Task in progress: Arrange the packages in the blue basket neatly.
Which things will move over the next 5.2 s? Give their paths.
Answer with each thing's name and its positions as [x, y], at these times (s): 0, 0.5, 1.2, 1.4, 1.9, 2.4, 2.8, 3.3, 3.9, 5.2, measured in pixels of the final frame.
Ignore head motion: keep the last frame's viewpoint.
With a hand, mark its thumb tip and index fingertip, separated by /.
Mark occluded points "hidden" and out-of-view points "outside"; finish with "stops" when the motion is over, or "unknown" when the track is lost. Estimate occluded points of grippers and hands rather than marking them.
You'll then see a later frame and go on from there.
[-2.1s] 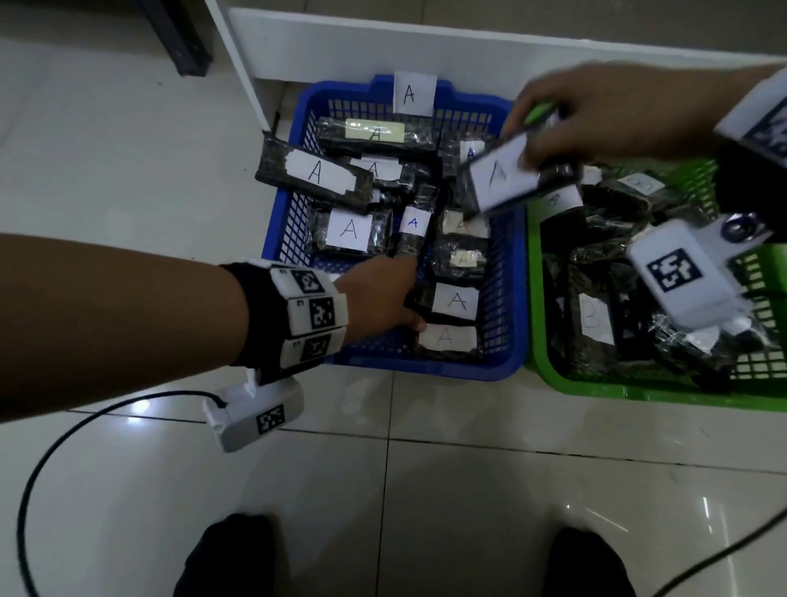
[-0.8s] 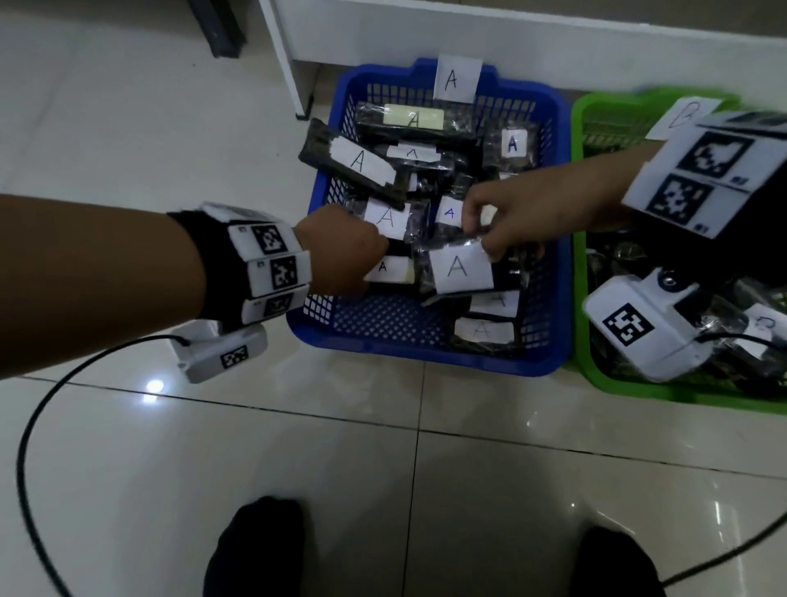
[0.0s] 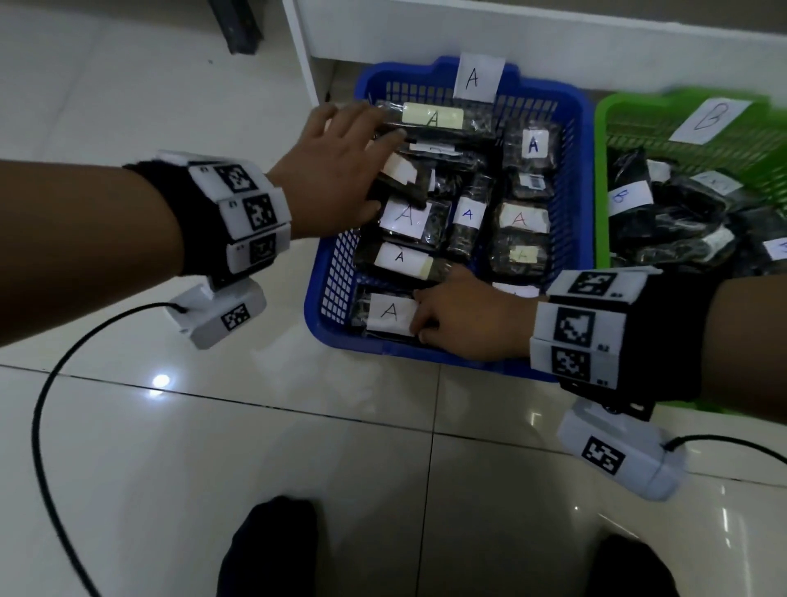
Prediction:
long dark package labeled A: [396, 171] [430, 202] [409, 317] [403, 320] [408, 317] [411, 324] stops
plastic-wrapped package labeled A: hidden hidden hidden hidden [441, 159] [430, 247] [414, 280] [409, 284] stops
left hand: [378, 201]/[395, 136] [406, 231]/[418, 178] [395, 295]/[408, 281] [415, 187]/[435, 151] [410, 172]/[419, 145] [399, 263]/[430, 230] [380, 291]/[401, 261] [397, 248]/[422, 194] [398, 250]/[414, 198] [401, 133]/[405, 127]
right hand: [416, 324]/[417, 328] [477, 200]/[485, 190] [451, 331]/[421, 283] [444, 312]/[410, 283] [452, 328]/[422, 296] [512, 217]/[491, 208] [539, 193]/[523, 177] [464, 258]/[454, 227] [464, 266]/[446, 233] [527, 235]/[527, 226]

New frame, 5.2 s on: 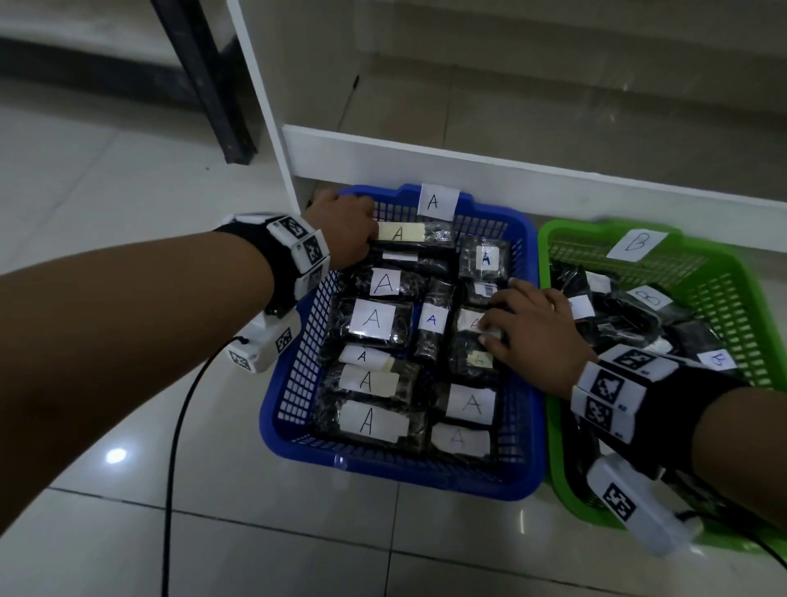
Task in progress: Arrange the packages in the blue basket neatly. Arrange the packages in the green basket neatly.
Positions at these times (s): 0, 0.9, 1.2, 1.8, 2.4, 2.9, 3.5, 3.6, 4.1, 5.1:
small package with bold B label: [651, 299] [651, 299] [651, 299] [648, 299] [646, 300] [677, 301] [678, 272] [681, 278] [669, 292] [663, 299]
black package with blue B label: [579, 308] [579, 308] [579, 308] [579, 308] [579, 308] [575, 310] [568, 313] [570, 312] [612, 266] [608, 257]
left hand: [370, 242]/[375, 236] [378, 339]/[411, 303] [397, 340]/[413, 309] [442, 338]/[415, 305] [596, 252]/[565, 239] [562, 289]/[584, 284] [561, 302]/[588, 285] [560, 303]/[580, 287] [594, 262]/[583, 240] [599, 248]/[574, 234]
right hand: [484, 339]/[484, 329] [473, 342]/[483, 320] [479, 340]/[484, 321] [591, 297]/[575, 265] [650, 299]/[633, 274] [669, 296]/[664, 276] [697, 270]/[680, 248] [695, 270]/[679, 253] [688, 280]/[669, 263] [692, 288]/[674, 281]

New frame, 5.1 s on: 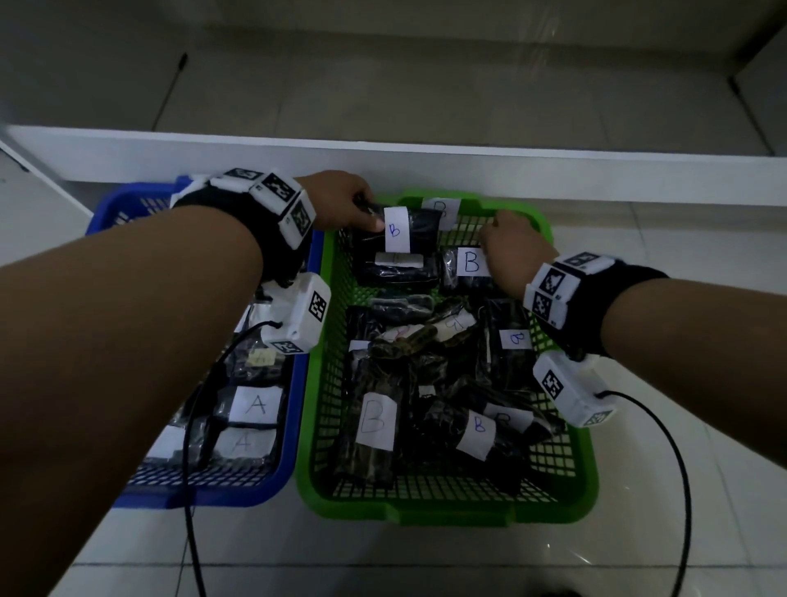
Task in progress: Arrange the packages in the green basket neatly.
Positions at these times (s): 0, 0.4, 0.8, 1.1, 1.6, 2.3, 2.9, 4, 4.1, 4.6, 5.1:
black package with blue B label: [402, 229] [397, 261] [406, 258] [403, 252] hidden hidden [398, 251] stops
small dark package labeled B: [401, 304] [401, 304] [401, 304] [401, 304] [419, 298] [419, 301] [499, 253] [492, 261] [491, 262] [500, 267] [500, 267]
small olive package with red B label: [402, 341] [402, 341] [402, 341] [402, 341] [402, 341] [402, 341] [413, 338] [420, 319] [430, 309] [465, 239] [473, 247]
left hand: [385, 222]/[372, 208] [378, 234]/[373, 228] [396, 280]/[408, 231] [385, 262]/[397, 229] [416, 290]/[413, 273] [419, 272]/[404, 280] [405, 343]/[401, 328] [424, 303]/[425, 301] [421, 292]/[432, 297] [447, 241]/[462, 213] [429, 253]/[450, 216]
right hand: [499, 249]/[489, 243] [483, 267]/[482, 251] [462, 287]/[463, 250] [462, 274]/[467, 256] [452, 317]/[442, 296] [451, 297]/[442, 271] [502, 241]/[508, 217] [512, 255]/[512, 234] [510, 257]/[514, 241] [510, 216]/[509, 220] [479, 242]/[477, 231]

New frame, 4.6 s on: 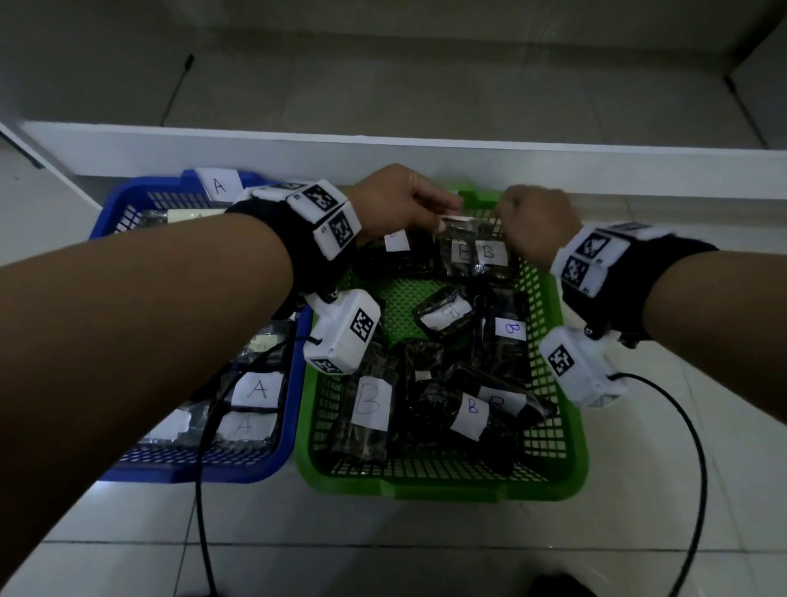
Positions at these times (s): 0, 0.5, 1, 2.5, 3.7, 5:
small olive package with red B label: [459, 228] [468, 237] [450, 245] stops
slim shiny package with blue B label: hidden hidden [361, 329] [392, 281] [436, 266] hidden
long package with faint B label: [371, 402] [371, 402] [371, 402] [371, 402] [372, 405] [361, 308]
left hand: [442, 231]/[457, 204] [425, 244]/[446, 208] [372, 317]/[385, 306] [367, 250]/[365, 247] [413, 340]/[394, 348] [361, 264]/[359, 263]
right hand: [504, 208]/[504, 212] [474, 233]/[472, 222] [466, 237]/[464, 216] [416, 309]/[411, 269] [443, 230]/[429, 217] [396, 348]/[396, 347]

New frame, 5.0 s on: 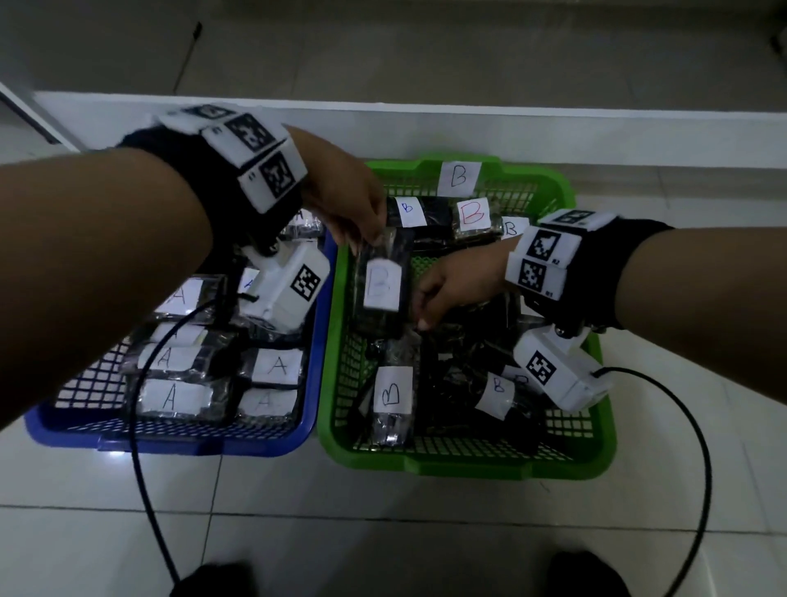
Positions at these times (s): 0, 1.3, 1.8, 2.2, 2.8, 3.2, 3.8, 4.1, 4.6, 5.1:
long package with faint B label: [382, 284] [392, 300] [385, 306] [385, 310] [386, 311] [386, 312] [386, 312] [386, 312] [386, 312] hidden
clear-wrapped long package labeled B: [393, 390] [471, 295] [485, 274] [503, 258] [486, 230] [467, 238] [446, 277] [448, 278] [478, 239] [551, 178]
small package with ragged white label: [469, 295] [469, 295] [469, 295] [469, 295] [468, 306] [417, 271] [398, 264] [408, 289] [397, 256] hidden
left hand: [381, 239]/[380, 239] [396, 252]/[391, 244] [370, 304]/[413, 263] [380, 314]/[412, 272] [460, 312]/[453, 277] [416, 252]/[406, 249] [388, 257]/[413, 236] [406, 283]/[374, 262] [381, 235]/[379, 216] [513, 285]/[489, 281]
right hand: [418, 326]/[417, 325] [516, 246]/[483, 232] [501, 231]/[482, 232] [520, 211]/[509, 217] [515, 170]/[504, 183] [502, 183]/[492, 199] [477, 260]/[462, 249] [461, 298]/[453, 261] [487, 255]/[488, 223] [562, 201]/[568, 166]

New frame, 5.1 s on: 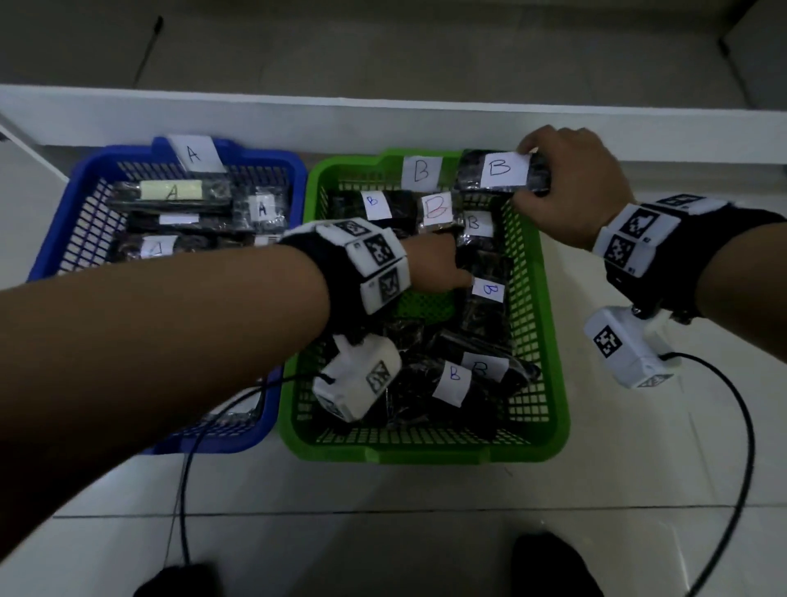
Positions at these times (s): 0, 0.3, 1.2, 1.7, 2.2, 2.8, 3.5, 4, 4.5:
clear-wrapped long package labeled B: [504, 171] [516, 185] [469, 248] [465, 224] [529, 203] [505, 228] [452, 275] [443, 269] [442, 270]
long dark package with blue B label: [487, 291] [495, 296] [358, 298] stops
wide black package with large B label: [484, 366] [484, 366] [484, 366] [484, 366] [484, 366] [484, 366] [386, 269] [382, 275] [395, 222]
black package labeled B: hidden hidden [481, 295] [481, 295] [484, 293] [454, 283] [461, 317] [461, 317] [444, 311]
left hand: [473, 276]/[451, 273] [496, 298]/[482, 252] [355, 293]/[375, 275] [364, 275]/[354, 269] [485, 269]/[482, 268] [437, 270]/[431, 263] [348, 275]/[362, 252] [339, 278]/[357, 262] [355, 234]/[361, 233]
right hand: [515, 193]/[522, 160] [529, 207]/[534, 172] [487, 261]/[483, 228] [478, 236]/[485, 215] [551, 227]/[556, 201] [528, 247]/[528, 223] [471, 293]/[465, 260] [477, 281]/[472, 274] [464, 331]/[454, 299]

